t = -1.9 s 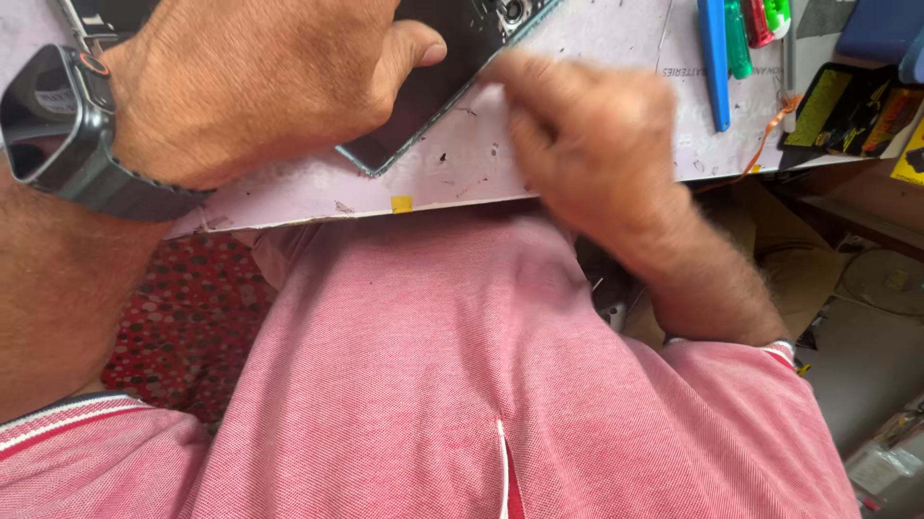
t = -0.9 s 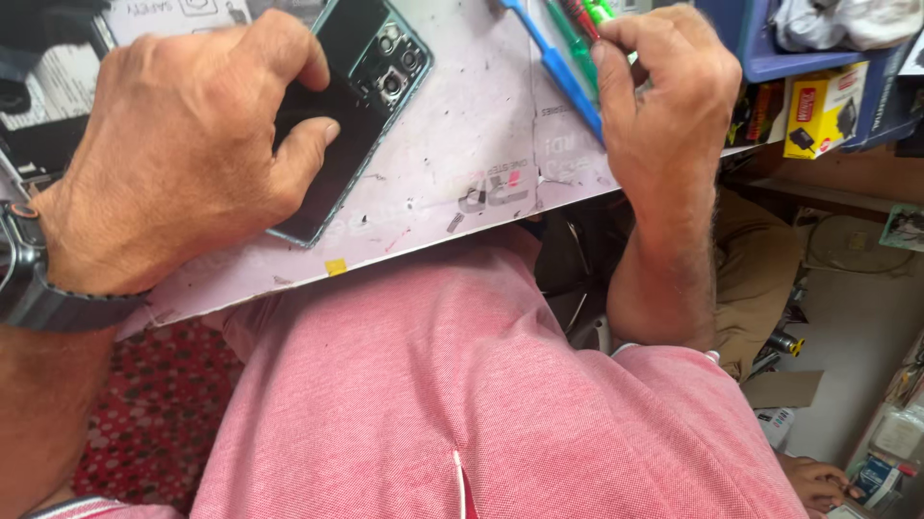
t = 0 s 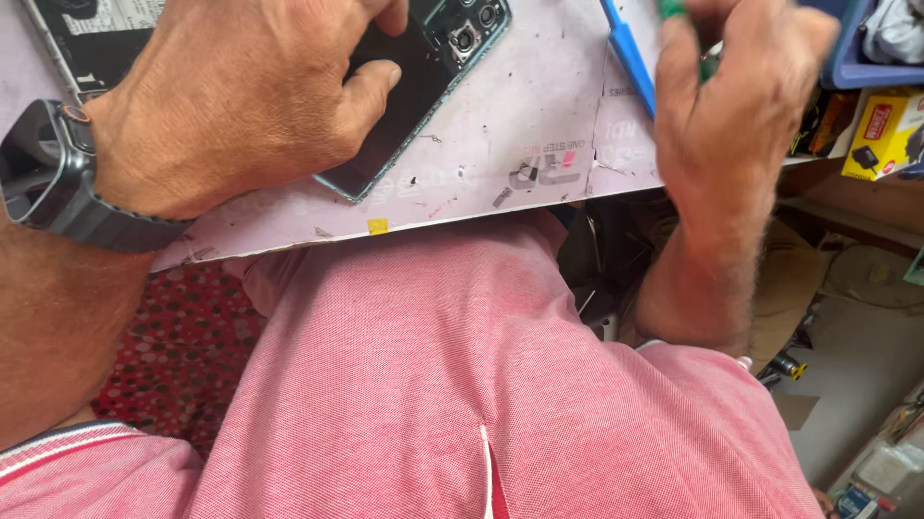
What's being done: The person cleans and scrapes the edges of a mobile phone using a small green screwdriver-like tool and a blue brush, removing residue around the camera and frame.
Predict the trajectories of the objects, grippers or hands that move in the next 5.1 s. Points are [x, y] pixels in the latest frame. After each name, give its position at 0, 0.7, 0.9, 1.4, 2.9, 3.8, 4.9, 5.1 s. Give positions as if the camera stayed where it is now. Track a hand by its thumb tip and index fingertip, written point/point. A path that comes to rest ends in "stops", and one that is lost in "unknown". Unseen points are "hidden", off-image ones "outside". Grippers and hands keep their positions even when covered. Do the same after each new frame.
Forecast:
green screwdriver: [684, 26] [645, 29] [629, 30] [624, 41] [571, 133] [576, 127] [584, 120] [586, 118]
left hand: [390, 76]/[381, 25] [398, 114]/[381, 56] [398, 117]/[384, 51] [397, 116]/[383, 49] [390, 116]/[384, 49] [388, 119]/[390, 49] [383, 111]/[389, 45] [380, 110]/[390, 45]
right hand: [685, 53]/[689, 31] [614, 55]/[617, 18] [594, 46]/[604, 9] [564, 52]/[608, 18] [531, 98]/[573, 111] [524, 99]/[569, 109] [529, 96]/[572, 101] [532, 96]/[575, 101]

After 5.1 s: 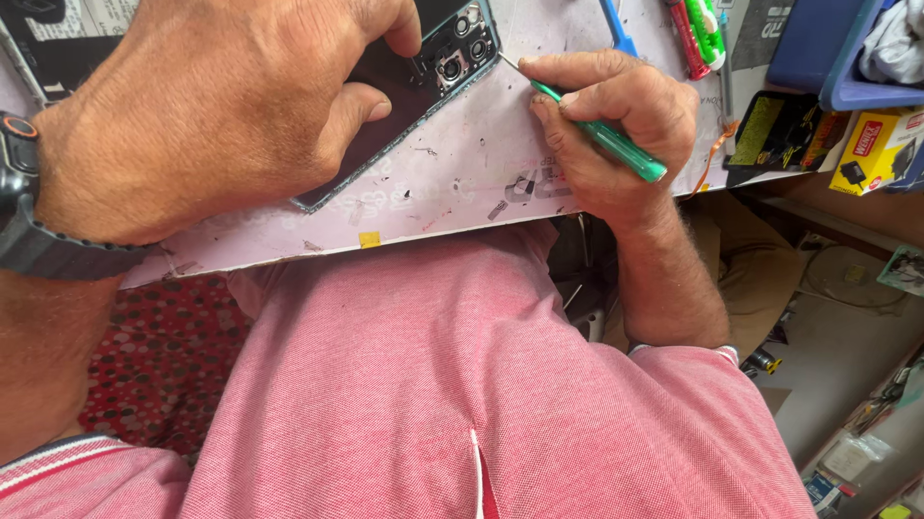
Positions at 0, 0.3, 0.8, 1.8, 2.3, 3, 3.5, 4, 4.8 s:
green screwdriver: [589, 127] [594, 122] [599, 121] [596, 117] [695, 116] [517, 89] [517, 66] [584, 101] [499, 55]
dark phone with camera module: [390, 84] [388, 86] [389, 88] [385, 87] [388, 108] [411, 100] [409, 94] stops
left hand: [378, 115]/[389, 48] [381, 118]/[388, 55] [378, 115]/[390, 50] [378, 122]/[390, 50] [374, 134]/[373, 81] [404, 125]/[399, 77] [401, 115]/[395, 60] stops
right hand: [532, 100]/[578, 108] [536, 97]/[582, 101] [539, 98]/[587, 97] [546, 101]/[583, 96] [619, 86]/[604, 86] [502, 57]/[527, 55] [497, 54]/[546, 47] [562, 81]/[582, 83] [510, 64]/[530, 55]

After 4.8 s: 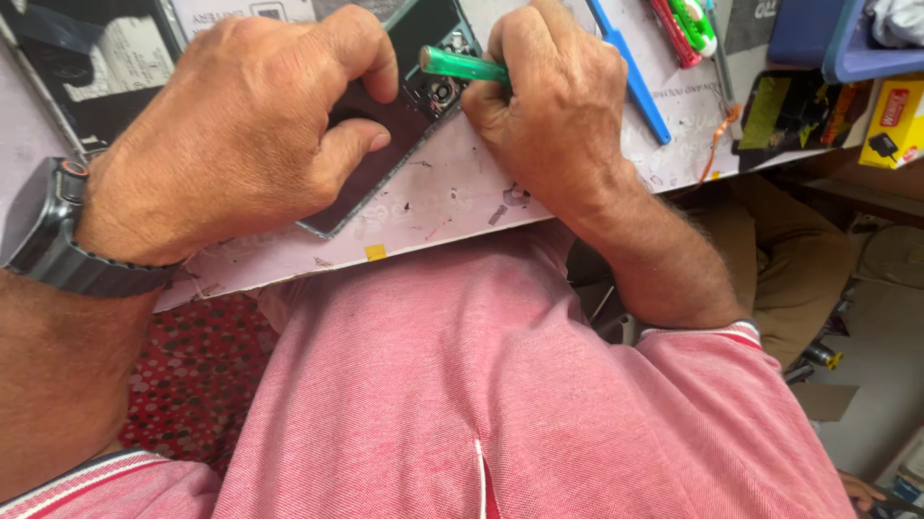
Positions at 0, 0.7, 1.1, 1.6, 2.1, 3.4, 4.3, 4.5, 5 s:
green screwdriver: [482, 69] [562, 89] [509, 33] [481, 39] [562, 21] [483, 19] [528, 43] [483, 48] [546, 9]
left hand: [387, 136]/[374, 87] [382, 144]/[375, 92] [386, 149]/[373, 99] [392, 147]/[377, 78] [391, 145]/[375, 70] [391, 149]/[386, 63] [391, 134]/[381, 50] stops
right hand: [496, 76]/[511, 67] [542, 93]/[555, 93] [480, 32]/[494, 28] [483, 37]/[498, 28] [530, 7]/[559, 45] [466, 19]/[489, 14] [499, 41]/[507, 24] [498, 60]/[512, 45] [519, 19]/[521, 15]

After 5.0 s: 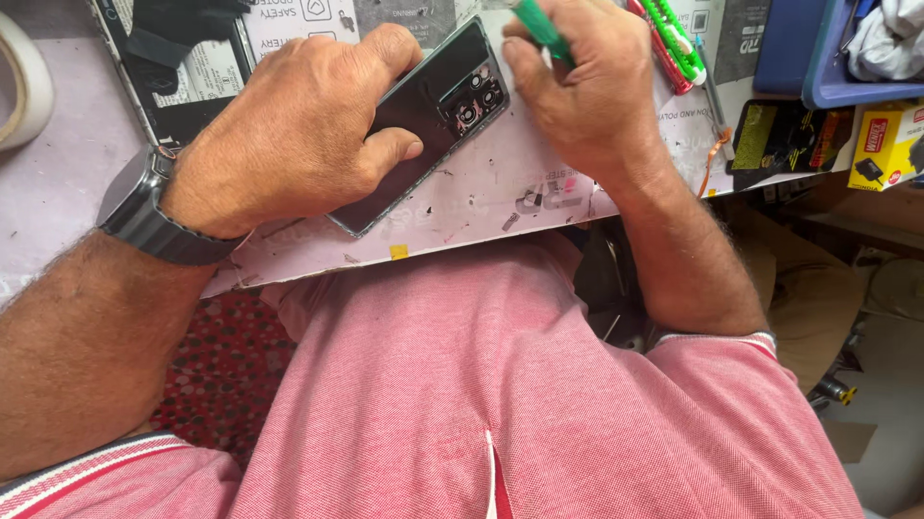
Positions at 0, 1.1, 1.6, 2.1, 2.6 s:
green screwdriver: [549, 36] [495, 39] [541, 12] [534, 23] [525, 42]
right hand: [526, 46]/[527, 42] [512, 43]/[515, 41] [533, 16]/[530, 12] [511, 33]/[514, 25] [504, 52]/[507, 43]

